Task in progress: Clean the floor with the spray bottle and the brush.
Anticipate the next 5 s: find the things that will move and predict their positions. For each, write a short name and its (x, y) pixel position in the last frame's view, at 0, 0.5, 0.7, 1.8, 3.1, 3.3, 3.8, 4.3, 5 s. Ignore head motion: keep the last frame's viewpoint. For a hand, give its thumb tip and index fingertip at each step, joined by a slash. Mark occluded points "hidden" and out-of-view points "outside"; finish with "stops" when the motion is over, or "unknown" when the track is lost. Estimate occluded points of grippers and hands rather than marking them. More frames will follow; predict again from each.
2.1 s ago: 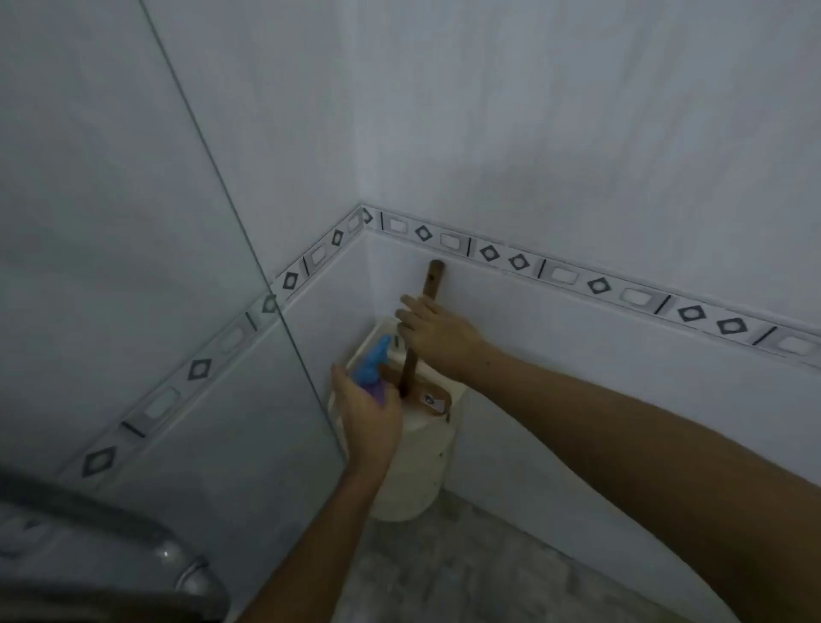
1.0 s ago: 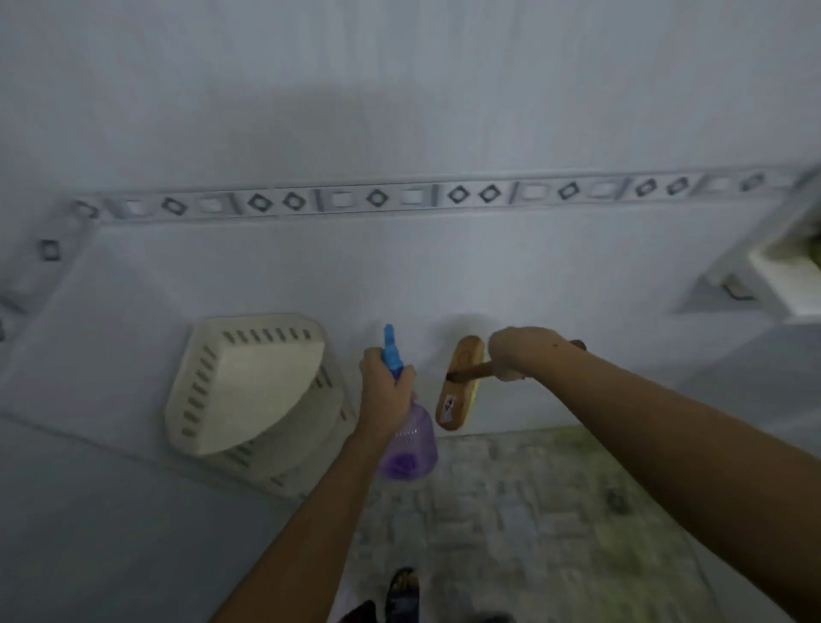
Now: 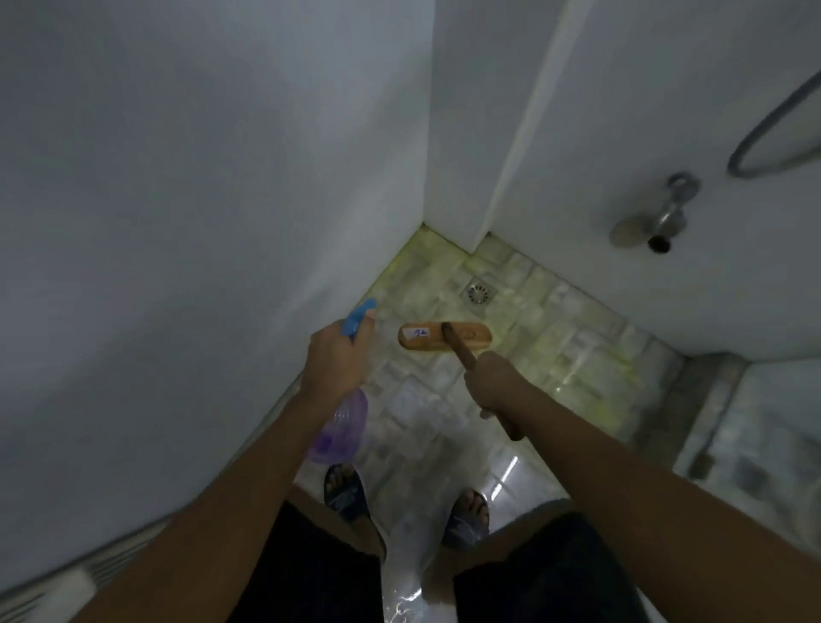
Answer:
purple spray bottle with blue nozzle: (341, 419) (358, 374) (349, 374) (331, 352) (334, 349) (334, 349) (336, 344) (333, 344) (329, 349)
wooden scrub brush with handle: (455, 343) (424, 349) (434, 349) (404, 312) (433, 287) (418, 257) (439, 266) (428, 286) (437, 278)
left hand: (367, 311)/(359, 352) (388, 319)/(373, 341) (382, 318)/(368, 338) (357, 291)/(349, 316) (359, 287)/(353, 311) (357, 288)/(349, 311) (354, 284)/(348, 306) (352, 283)/(346, 306) (353, 286)/(344, 312)
right hand: (471, 378)/(474, 375) (431, 374)/(438, 370) (435, 370)/(442, 374) (413, 334)/(418, 335) (446, 307)/(456, 311) (430, 274)/(443, 277) (456, 279)/(471, 282) (451, 301)/(463, 302) (456, 292)/(469, 295)

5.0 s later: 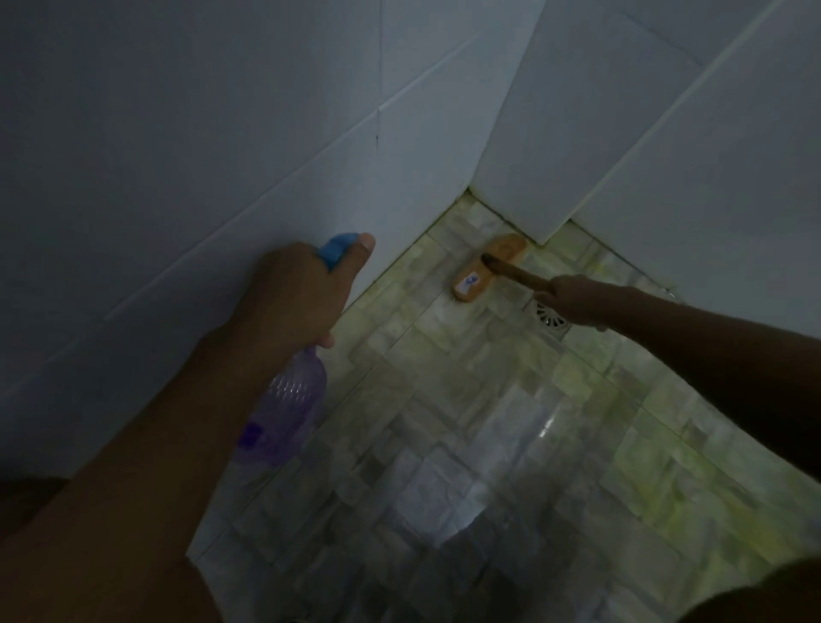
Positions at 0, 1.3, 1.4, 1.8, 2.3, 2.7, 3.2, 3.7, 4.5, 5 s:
purple spray bottle with blue nozzle: (290, 389) (288, 441) (272, 459) (219, 527) (191, 562) (163, 576) (188, 528) (299, 484) (300, 396) (297, 388)
wooden scrub brush with handle: (499, 267) (422, 344) (424, 359) (438, 389) (404, 384) (365, 337) (420, 308) (477, 388) (501, 269) (516, 272)
left hand: (373, 231)/(337, 299) (367, 274)/(352, 334) (352, 287)/(342, 344) (271, 317)/(286, 385) (246, 333)/(255, 403) (235, 350)/(241, 417) (248, 319)/(239, 373) (397, 328)/(363, 383) (384, 225)/(354, 251) (371, 222)/(339, 236)
right hand: (536, 292)/(554, 301) (451, 384)/(464, 386) (453, 400)/(460, 394) (461, 409)/(476, 418) (431, 404)/(447, 413) (385, 361)/(396, 366) (431, 329)/(436, 347) (492, 414)/(501, 437) (507, 286)/(509, 305) (532, 290)/(541, 314)

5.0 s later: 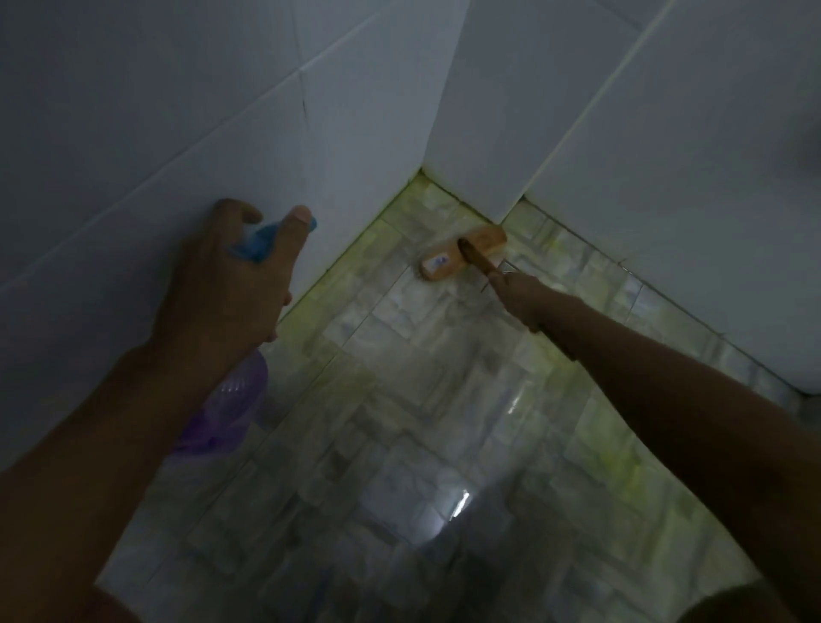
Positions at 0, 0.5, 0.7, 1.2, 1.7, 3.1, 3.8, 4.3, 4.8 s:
purple spray bottle with blue nozzle: (233, 389) (234, 390) (244, 391) (239, 392) (241, 394) (99, 565) (106, 583) (78, 612) (127, 559)
wooden scrub brush with handle: (472, 254) (449, 270) (446, 221) (454, 237) (380, 268) (316, 333) (303, 397) (287, 357) (406, 350)
left hand: (301, 200)/(272, 220) (298, 202)/(276, 224) (305, 207)/(275, 217) (303, 204)/(275, 221) (308, 210)/(277, 222) (154, 298)/(161, 387) (120, 320)/(136, 404) (110, 341)/(125, 415) (211, 315)/(196, 395)
right hand: (489, 271)/(499, 295) (470, 282)/(486, 300) (468, 233)/(489, 250) (477, 250)/(499, 265) (412, 282)/(429, 294) (334, 346)/(355, 364) (334, 420)/(350, 427) (298, 379)/(317, 386) (411, 375)/(426, 389)

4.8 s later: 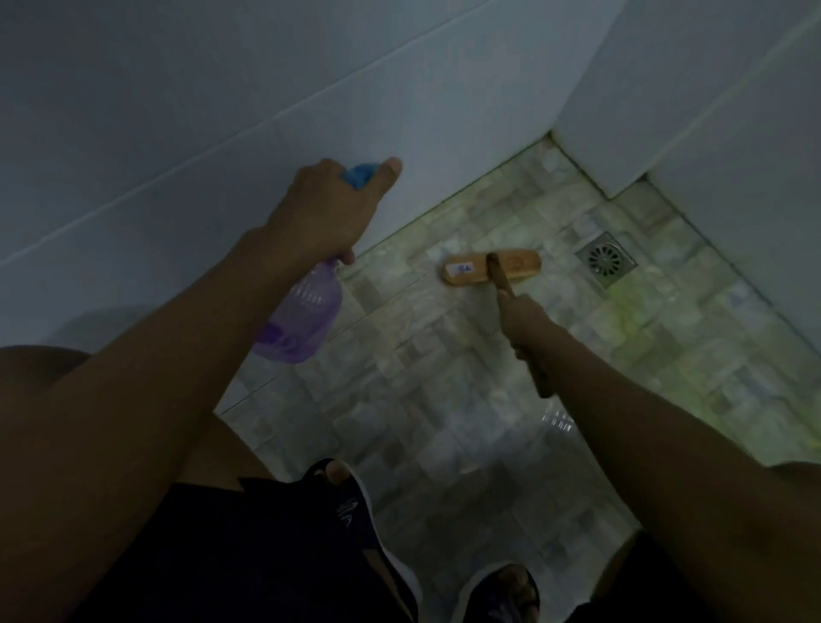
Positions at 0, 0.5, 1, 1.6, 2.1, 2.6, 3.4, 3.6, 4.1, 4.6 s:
purple spray bottle with blue nozzle: (307, 301) (412, 294) (496, 324) (503, 315) (509, 293) (511, 291) (496, 291) (508, 281) (499, 269) (512, 262)
wooden scrub brush with handle: (498, 274) (570, 363) (586, 431) (615, 398) (681, 337) (674, 363) (655, 305) (617, 334) (639, 346) (672, 336)
left hand: (401, 154)/(364, 220) (536, 207)/(482, 242) (645, 286)/(584, 303) (651, 275)/(577, 296) (651, 221)/(587, 250) (645, 220)/(578, 250) (614, 220)/(567, 258) (631, 202)/(575, 243) (593, 175)/(543, 220) (612, 165)/(577, 213)
right hand: (497, 293)/(503, 314) (571, 385)/(564, 415) (582, 455)/(561, 479) (609, 416)/(593, 441) (670, 357)/(652, 366) (669, 382)/(655, 407) (644, 326)/(633, 337) (613, 354)/(605, 378) (636, 366)/(626, 395) (668, 353)/(653, 380)

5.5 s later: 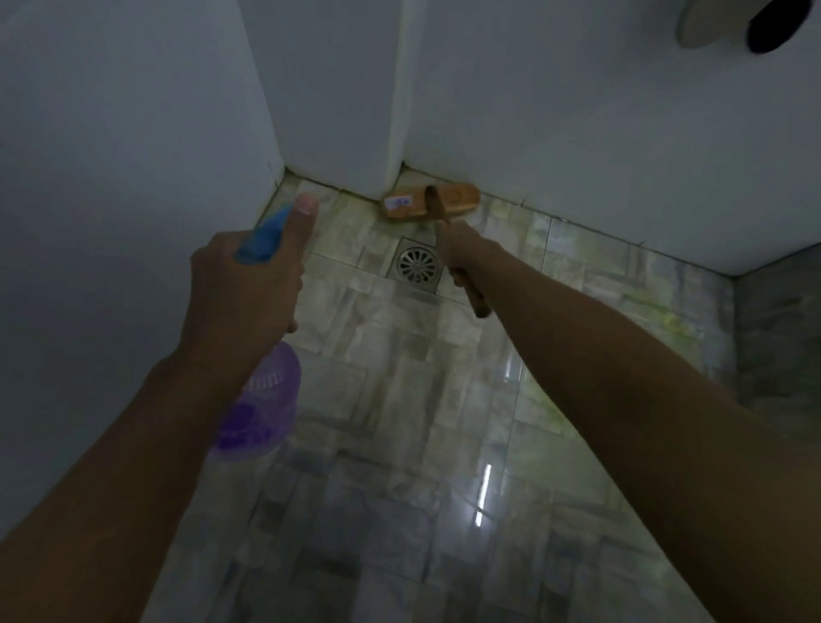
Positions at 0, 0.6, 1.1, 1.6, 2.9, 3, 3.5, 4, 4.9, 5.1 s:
purple spray bottle with blue nozzle: (264, 387) (247, 391) (246, 391) (211, 386) (47, 458) (32, 466) (64, 454) (301, 419) (477, 379) (455, 344)
wooden scrub brush with handle: (435, 207) (435, 206) (435, 206) (364, 226) (258, 317) (286, 351) (256, 294) (508, 392) (593, 442) (596, 422)
left hand: (306, 189)/(305, 274) (279, 180)/(284, 273) (289, 188)/(288, 276) (233, 167)/(248, 265) (27, 191)/(93, 298) (9, 209)/(76, 309) (72, 221)/(112, 316) (407, 314)/(367, 343) (585, 339)/(557, 341) (565, 323)/(525, 314)

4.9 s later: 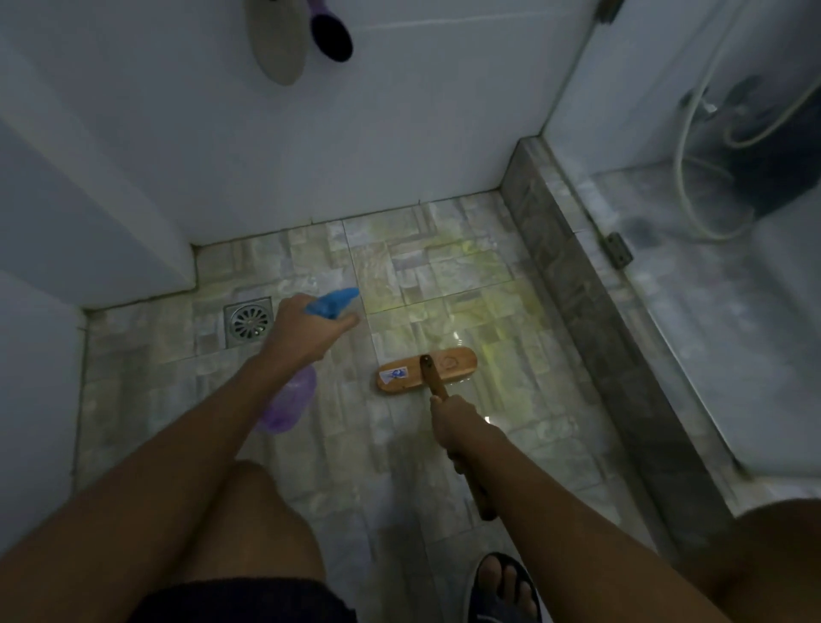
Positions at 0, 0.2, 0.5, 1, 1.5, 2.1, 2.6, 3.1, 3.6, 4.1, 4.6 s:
purple spray bottle with blue nozzle: (293, 392) (267, 376) (288, 367) (285, 365) (305, 334) (361, 337) (329, 310) (325, 310) (317, 317) (240, 349) (210, 337)
wooden scrub brush with handle: (431, 375) (427, 359) (388, 255) (435, 279) (465, 361) (518, 379) (464, 277) (476, 213) (471, 269) (370, 302) (355, 246)
left hand: (359, 314)/(340, 328) (344, 309)/(318, 318) (325, 302)/(307, 318) (309, 291)/(297, 318) (406, 319)/(366, 327) (426, 280)/(395, 300) (355, 237)/(340, 262) (347, 238)/(335, 262) (333, 241)/(324, 269) (244, 267)/(242, 290) (270, 264)/(257, 295)
right hand: (434, 394)/(439, 414) (429, 384)/(432, 399) (396, 278)/(396, 290) (437, 296)/(444, 320) (469, 386)/(474, 415) (520, 403)/(522, 431) (469, 297)/(470, 320) (475, 252)/(474, 263) (478, 287)/(483, 312) (380, 326)/(392, 349) (362, 263)/(372, 284)

